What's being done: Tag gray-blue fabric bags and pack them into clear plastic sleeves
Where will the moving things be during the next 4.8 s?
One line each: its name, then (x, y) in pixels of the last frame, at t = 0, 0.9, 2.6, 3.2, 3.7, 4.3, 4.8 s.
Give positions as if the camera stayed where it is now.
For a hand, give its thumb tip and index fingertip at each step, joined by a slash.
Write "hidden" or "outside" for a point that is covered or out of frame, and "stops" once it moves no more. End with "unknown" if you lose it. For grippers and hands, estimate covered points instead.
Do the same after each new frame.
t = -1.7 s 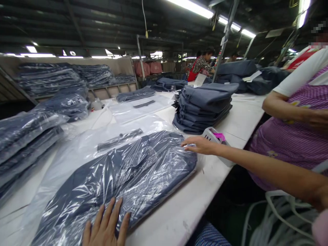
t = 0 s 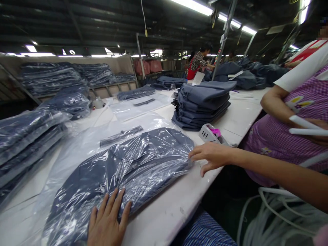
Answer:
right hand: (199, 170)/(193, 164) (189, 148)/(191, 146) (230, 139)/(229, 139) (235, 155)/(234, 156) (202, 163)/(203, 163) (174, 155)/(177, 151) (172, 154)/(175, 150)

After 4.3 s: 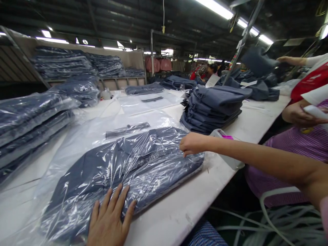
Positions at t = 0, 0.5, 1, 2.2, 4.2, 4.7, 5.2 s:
gray-blue fabric bag in clear plastic sleeve: (126, 171) (126, 171) (126, 169) (152, 166) hidden hidden hidden
piece of clear tape: hidden hidden hidden hidden hidden (247, 163) (219, 176)
left hand: (131, 207)/(129, 188) (131, 206)/(128, 187) (129, 207)/(127, 187) (95, 202)/(96, 189) unknown
right hand: (184, 157)/(187, 153) (181, 156)/(184, 151) (180, 156)/(180, 149) (176, 170)/(170, 155) (245, 147)/(239, 149) (250, 163)/(247, 165) (227, 188)/(220, 187)

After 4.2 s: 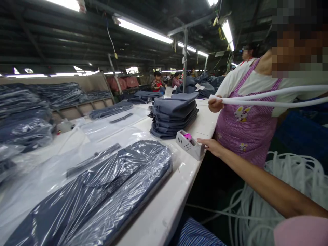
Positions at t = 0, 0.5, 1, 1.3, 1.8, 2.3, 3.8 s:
gray-blue fabric bag in clear plastic sleeve: hidden hidden hidden (120, 190) (114, 194) (118, 191) (112, 192)
piece of clear tape: hidden (204, 152) (177, 173) (118, 207) (68, 244) hidden hidden
right hand: (198, 140)/(197, 143) (206, 152)/(206, 153) (183, 181)/(179, 182) (108, 231)/(111, 229) (72, 245)/(78, 233) (74, 208)/(81, 200) (145, 216)/(137, 197)

